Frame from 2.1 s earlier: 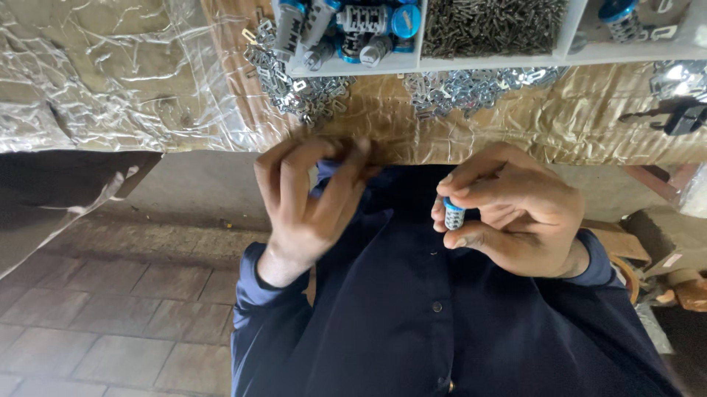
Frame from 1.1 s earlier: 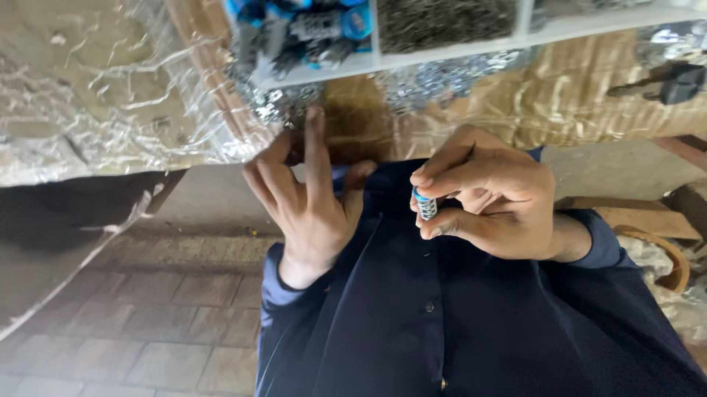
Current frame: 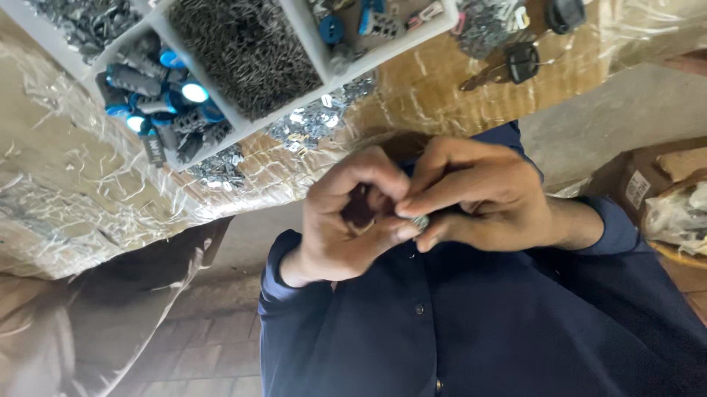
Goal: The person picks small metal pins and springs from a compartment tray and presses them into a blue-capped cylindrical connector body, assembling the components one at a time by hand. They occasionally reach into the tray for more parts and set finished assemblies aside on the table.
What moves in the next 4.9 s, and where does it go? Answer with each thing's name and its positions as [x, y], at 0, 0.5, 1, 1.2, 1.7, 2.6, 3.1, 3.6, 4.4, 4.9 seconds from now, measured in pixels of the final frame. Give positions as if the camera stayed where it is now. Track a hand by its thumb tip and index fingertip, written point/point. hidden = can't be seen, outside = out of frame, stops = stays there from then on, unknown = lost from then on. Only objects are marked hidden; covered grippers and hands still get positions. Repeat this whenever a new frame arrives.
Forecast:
blue-capped lock cylinder: [418, 219] [502, 175] [421, 186] [400, 193] [370, 236] [399, 213] [383, 215] [392, 199] [384, 212] [407, 197]
left hand: [417, 219]/[407, 193] [414, 167]/[421, 155] [353, 197]/[347, 198] [390, 212]/[375, 211] [370, 253]/[344, 223] [330, 185]/[273, 164] [343, 191]/[279, 166] [322, 205]/[314, 207] [342, 190]/[299, 170] [321, 197]/[312, 201]
right hand: [437, 227]/[418, 200] [494, 198]/[502, 157] [427, 203]/[420, 167] [408, 214]/[402, 177] [390, 255]/[369, 227] [408, 234]/[392, 194] [391, 235]/[376, 203] [399, 220]/[385, 182] [397, 234]/[377, 194] [415, 218]/[404, 172]

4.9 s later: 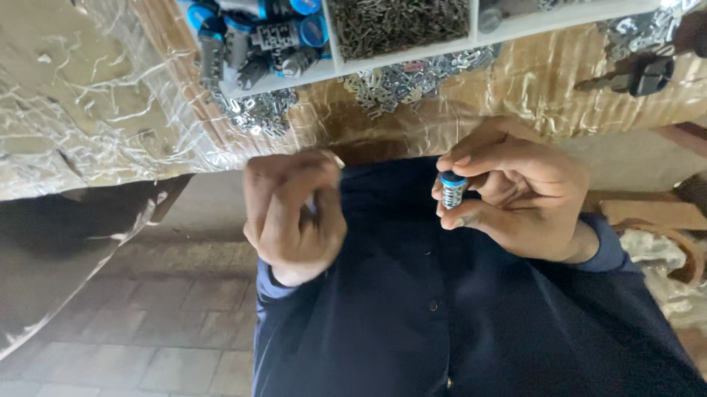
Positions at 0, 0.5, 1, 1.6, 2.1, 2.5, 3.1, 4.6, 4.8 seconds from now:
blue-capped lock cylinder: [452, 190] [416, 209] [642, 153] [411, 212] hidden hidden hidden hidden hidden
bunch of black-headed keys: [659, 72] [659, 72] [684, 39] [391, 212] hidden hidden hidden hidden hidden
left hand: [351, 170]/[348, 173] [411, 225]/[409, 197] [589, 100]/[622, 71] [421, 226]/[396, 205] [378, 5]/outside outside outside outside outside
right hand: [452, 213]/[459, 163] [423, 227]/[418, 188] [618, 162]/[647, 145] [412, 223]/[424, 210] [531, 71]/[540, 20] outside outside outside outside

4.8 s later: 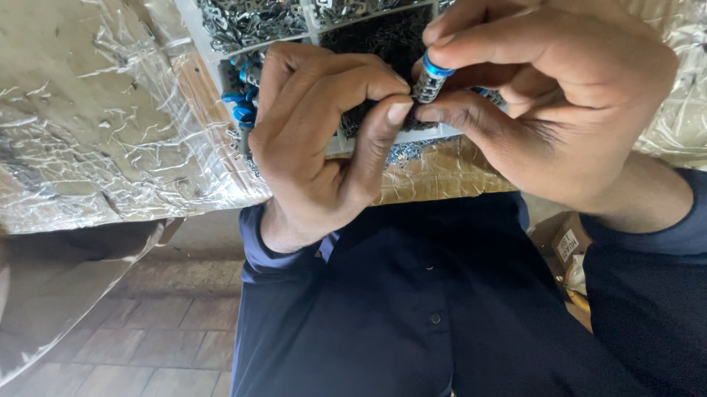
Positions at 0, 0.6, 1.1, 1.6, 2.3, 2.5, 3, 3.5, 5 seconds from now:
blue-capped lock cylinder: [431, 79] [439, 59] [431, 92] [425, 92] [432, 86] [421, 95] [442, 47] [557, 210] [623, 128]
left hand: [413, 101]/[392, 84] [405, 80]/[388, 66] [401, 112]/[367, 90] [440, 92]/[408, 74] [414, 108]/[391, 96] [413, 114]/[386, 103] [371, 94]/[368, 76] [556, 153]/[589, 138] [496, 166]/[506, 149]
right hand: [448, 87]/[454, 46] [435, 71]/[447, 28] [438, 99]/[458, 55] [423, 112]/[443, 69] [441, 97]/[455, 59] [442, 89]/[459, 53] [447, 79]/[453, 27] [534, 223]/[566, 197] [591, 144]/[656, 119]

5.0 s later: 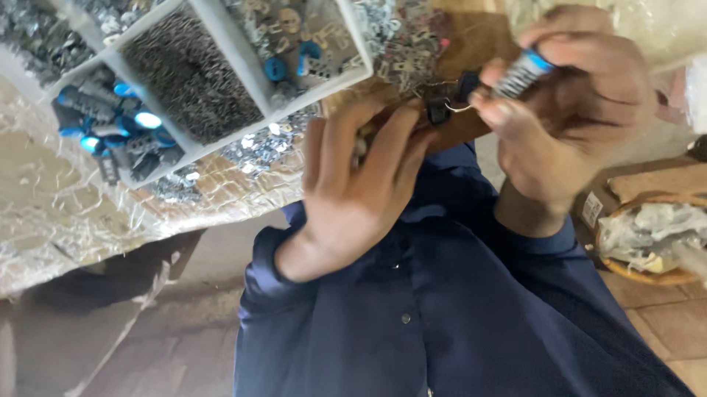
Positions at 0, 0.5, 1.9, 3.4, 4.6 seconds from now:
blue-capped lock cylinder: [521, 74] [513, 169] [336, 239] [360, 221] [381, 220]
left hand: [404, 144]/[397, 124] [349, 172]/[349, 154] [346, 253]/[336, 244] [365, 235]/[357, 214] [379, 225]/[368, 191]
right hand: [499, 99]/[547, 56] [497, 185]/[530, 140] [359, 268]/[344, 237] [373, 246]/[366, 215] [395, 240]/[387, 201]

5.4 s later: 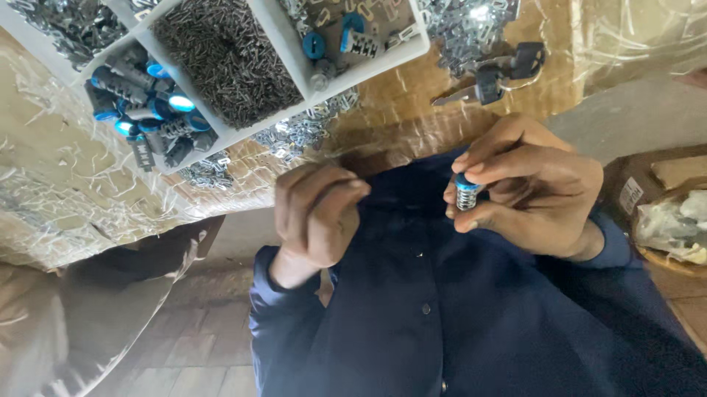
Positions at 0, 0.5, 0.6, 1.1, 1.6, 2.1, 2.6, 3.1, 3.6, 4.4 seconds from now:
blue-capped lock cylinder: [466, 193] [389, 206] [380, 200] [375, 223] [402, 209] [388, 214] [371, 221] [405, 208] [381, 212] [595, 150]
bunch of black-headed keys: [500, 76] [500, 76] [500, 76] [500, 76] [500, 76] [500, 76] [500, 76] [500, 76] [500, 76] [512, 89]
left hand: [359, 170]/[349, 178] [377, 202]/[360, 211] [373, 217]/[358, 217] [324, 183]/[276, 159] [320, 209]/[312, 207] [380, 236]/[376, 227] [355, 239]/[348, 235] [371, 198]/[353, 174] [374, 233]/[359, 234] [461, 120]/[469, 101]
right hand: [461, 215]/[469, 169] [394, 228]/[393, 189] [383, 232]/[380, 193] [385, 245]/[370, 207] [404, 232]/[393, 193] [397, 237]/[386, 199] [381, 247]/[373, 207] [409, 238]/[401, 198] [394, 232]/[387, 193] [588, 162]/[593, 142]

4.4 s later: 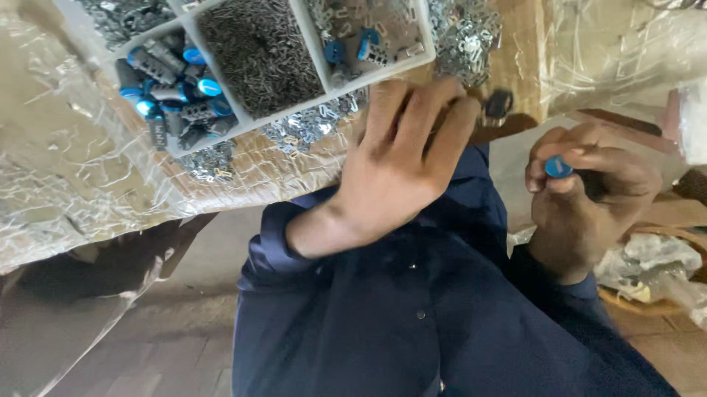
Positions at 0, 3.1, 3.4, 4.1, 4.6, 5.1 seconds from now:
blue-capped lock cylinder: hidden hidden hidden hidden outside [309, 32]
right hand: [551, 177]/[554, 161] [359, 117]/[352, 90] [336, 67]/[332, 27] [364, 24]/[362, 16] [341, 47]/[325, 19] [326, 55]/outside

